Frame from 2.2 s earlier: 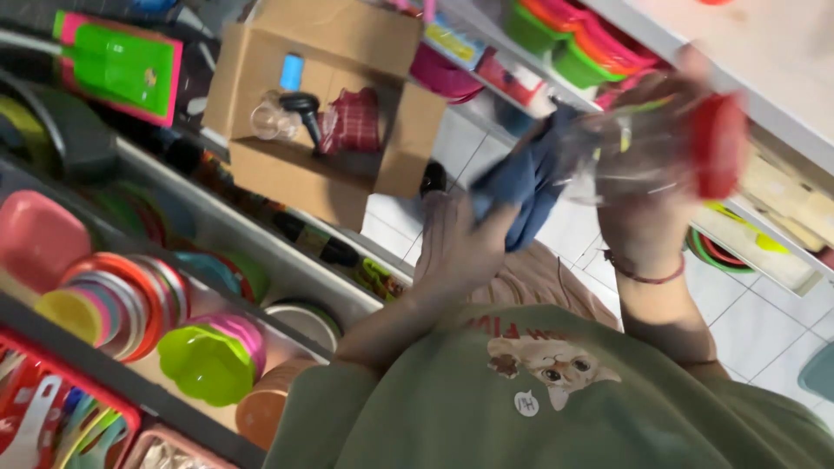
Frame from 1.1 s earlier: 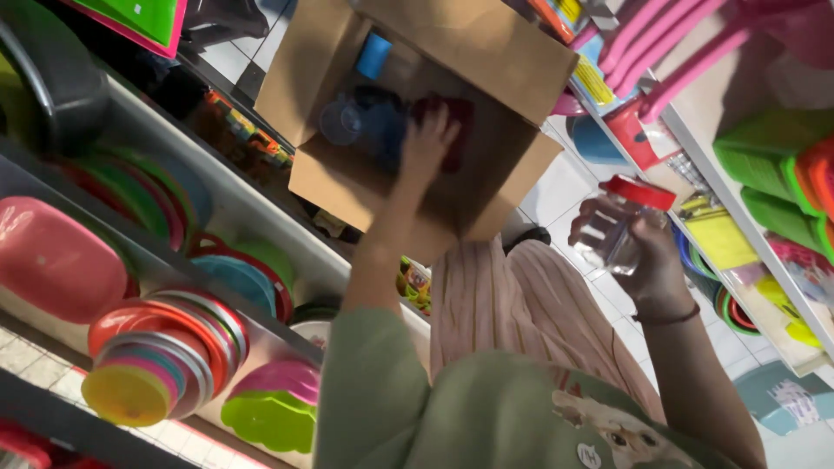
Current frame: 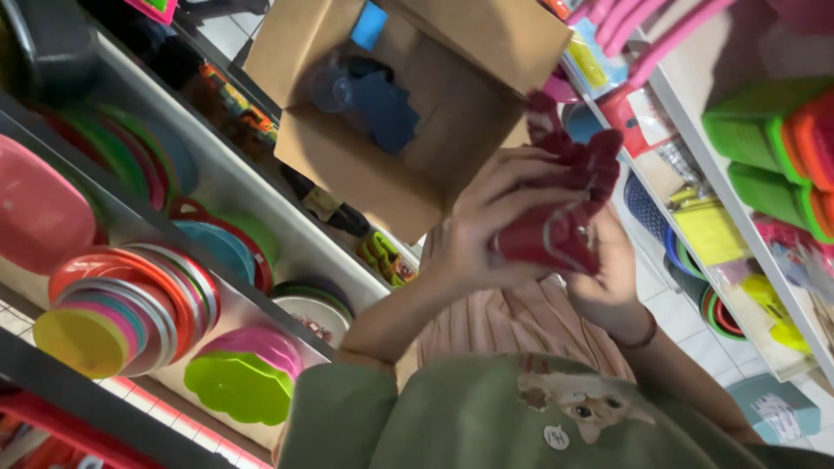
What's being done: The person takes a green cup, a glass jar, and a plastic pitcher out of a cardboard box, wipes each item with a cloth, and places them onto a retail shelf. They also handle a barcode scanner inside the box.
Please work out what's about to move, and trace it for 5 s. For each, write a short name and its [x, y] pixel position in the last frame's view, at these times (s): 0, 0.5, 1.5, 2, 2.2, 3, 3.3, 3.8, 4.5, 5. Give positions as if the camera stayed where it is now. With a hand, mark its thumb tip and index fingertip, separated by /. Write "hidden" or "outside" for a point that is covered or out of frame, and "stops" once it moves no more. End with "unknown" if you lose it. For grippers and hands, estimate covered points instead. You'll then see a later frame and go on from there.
clear jar with red lid: [606, 195] [734, 370] outside outside outside outside outside outside outside outside
dark red striped cloth: [563, 195] outside outside [642, 332] [594, 287] [394, 174] stops
left hand: [563, 282]/[579, 198] [624, 389]/[628, 363] outside/[694, 404] [601, 325]/[612, 302] [581, 267]/[594, 224] [558, 287]/[590, 255] outside outside outside outside
right hand: [553, 246]/[562, 191] [706, 279]/[642, 234] [702, 403]/[669, 288] [621, 394]/[766, 407] [638, 331]/[717, 339] [707, 398]/[768, 398] outside outside outside outside

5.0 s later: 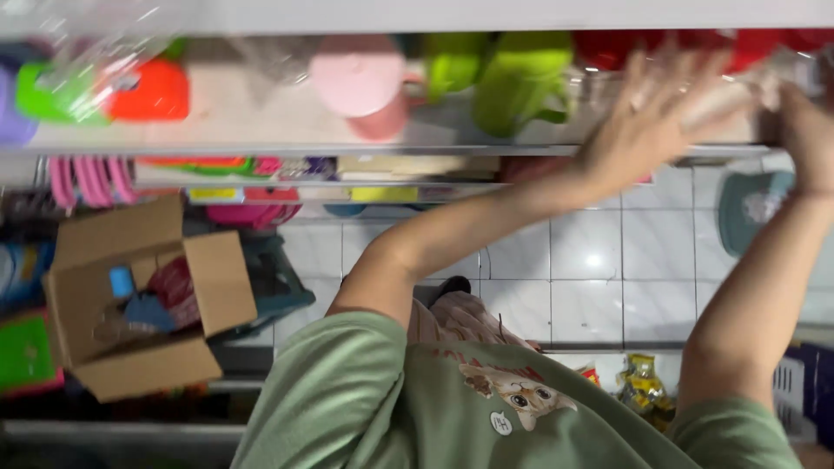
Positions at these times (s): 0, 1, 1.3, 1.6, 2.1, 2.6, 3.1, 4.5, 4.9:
blue cloth: [147, 314] [147, 314] [147, 314] [147, 314] [138, 341] [87, 412] outside outside outside
clear plastic pitcher: [111, 326] [111, 326] [111, 326] [111, 326] [111, 326] [141, 291] hidden [52, 394] [48, 415]
open cardboard box: [147, 300] [132, 337] [145, 334] [101, 335] stops
left hand: [689, 120]/[747, 89] [223, 377]/[215, 362] [211, 352]/[199, 346] [224, 300]/[215, 304] [158, 339]/[161, 335] [131, 403]/[118, 412] outside outside [14, 463]/outside
right hand: [785, 103]/[795, 97] [251, 348]/[234, 346] [226, 353]/[212, 351] [190, 325]/[177, 324] [159, 298]/[123, 288] [166, 296]/[135, 271] [59, 376]/[64, 356] [97, 376]/[75, 350] [26, 402]/[72, 342]

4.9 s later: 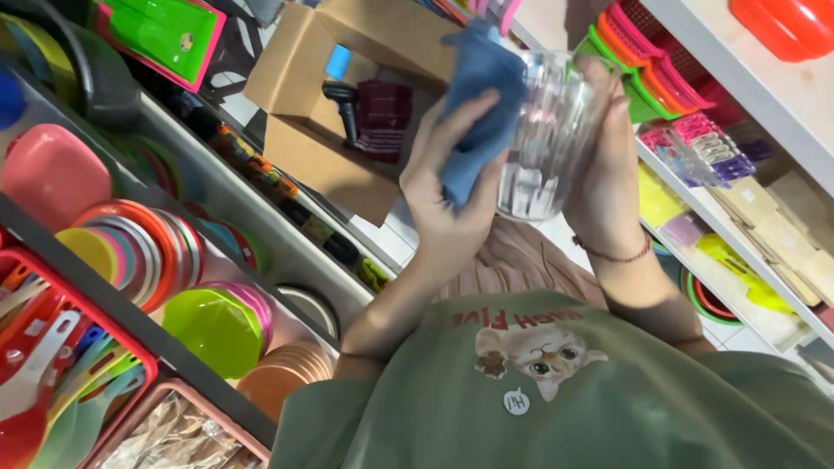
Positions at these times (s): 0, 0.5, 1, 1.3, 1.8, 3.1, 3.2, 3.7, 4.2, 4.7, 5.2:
blue cloth: [480, 111] [541, 157] [543, 98] [509, 172] [491, 160] [401, 165] [398, 169] [362, 120] [326, 91] stops
dark red striped cloth: [382, 120] [382, 120] [382, 120] [382, 120] [382, 120] [382, 120] [382, 120] [382, 120] [382, 120] [444, 77] [523, 96]
clear plastic pitcher: [547, 134] [697, 95] [615, 127] [672, 115] [650, 148] [485, 88] [483, 94] [508, 133] [496, 156] [518, 114] [556, 56]
left hand: [505, 164]/[487, 111] [550, 241]/[546, 177] [541, 172]/[542, 100] [519, 250]/[508, 207] [486, 176]/[492, 159] [517, 211]/[511, 156] [510, 220]/[508, 175] [398, 139]/[385, 124] [420, 115]/[425, 89] [423, 78]/[420, 82] [525, 173]/[526, 117]
right hand: [639, 103]/[569, 67] [759, 120]/[679, 47] [640, 150]/[575, 62] [737, 127]/[639, 52] [644, 157]/[722, 45] [521, 139]/[523, 103] [540, 122]/[528, 85] [572, 118]/[517, 121] [530, 145]/[498, 153] [522, 130]/[535, 99] [545, 143]/[543, 99]

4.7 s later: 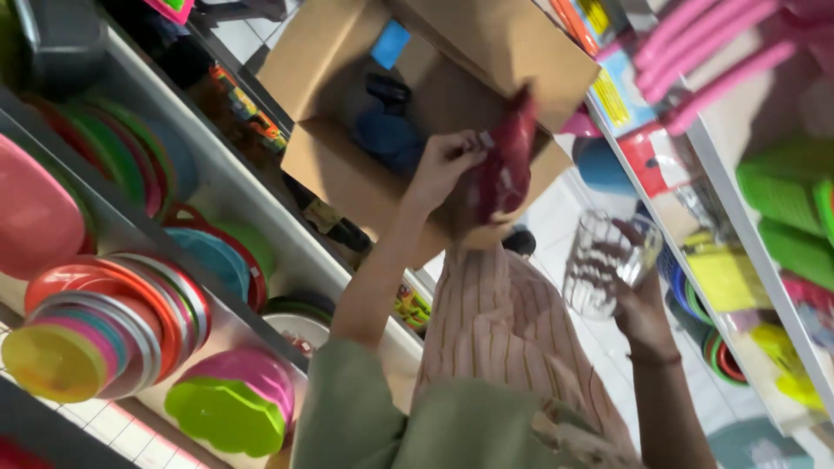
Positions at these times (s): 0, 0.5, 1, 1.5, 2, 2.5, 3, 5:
dark red striped cloth: [506, 159] [683, 341] [710, 411] [625, 398] outside [588, 306] [451, 194] [423, 181]
clear plastic pitcher: [610, 264] [696, 247] [754, 360] [672, 361] [678, 363] [680, 436] [788, 425] outside
left hand: [480, 153]/[473, 154] [641, 399]/[687, 381] [683, 439]/[715, 411] outside/[613, 431] outside [581, 317]/[575, 293] [478, 191]/[457, 167] outside
right hand: [607, 281]/[613, 222] [655, 340]/[643, 255] [771, 404]/[709, 296] [759, 402]/[686, 358] [671, 330]/[631, 285] [641, 421]/[728, 378] [711, 425]/outside outside

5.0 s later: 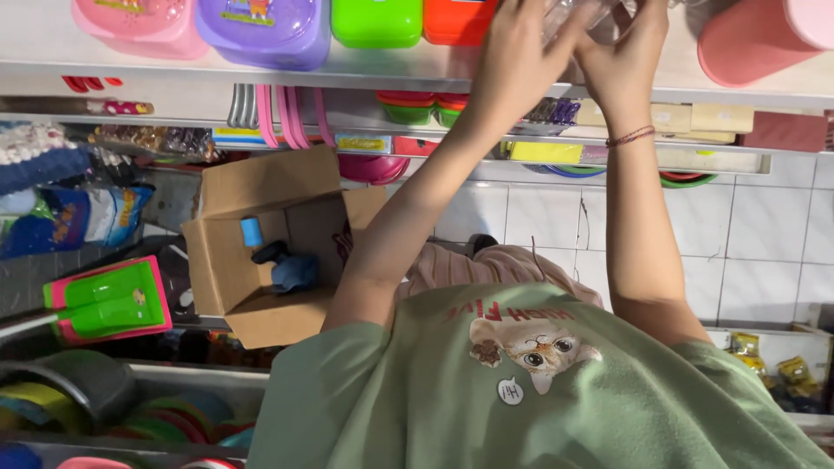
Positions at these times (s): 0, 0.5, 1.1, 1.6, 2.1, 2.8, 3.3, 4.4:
blue cloth: [294, 272] [294, 272] [294, 272] [294, 272] [294, 272] [294, 272] [280, 268] [331, 281]
dark red striped cloth: [344, 245] [344, 245] [344, 245] [344, 245] [344, 245] [344, 245] [344, 245] [358, 271]
clear plastic pitcher: [584, 18] [556, 23] hidden hidden hidden hidden hidden hidden
small blue cup: [252, 232] [252, 232] [252, 232] [252, 232] [250, 218] [282, 258] [328, 250] [374, 253]
open cardboard box: [287, 248] [287, 248] [287, 248] [280, 241] [250, 271] [268, 254] [260, 268] [260, 268]
left hand: [581, 13]/outside [510, 10]/[501, 12] [308, 264]/[292, 288] [331, 288]/[313, 299] [312, 342]/[291, 344] [310, 304]/[293, 311] [302, 257]/[269, 263] [314, 275]/[314, 270]
right hand: [576, 28]/outside [565, 24]/outside [462, 175]/[479, 154] [303, 281]/[286, 274] [262, 239]/[238, 244] [260, 247]/[256, 254] [300, 254]/[304, 248] [355, 276]/[360, 259]

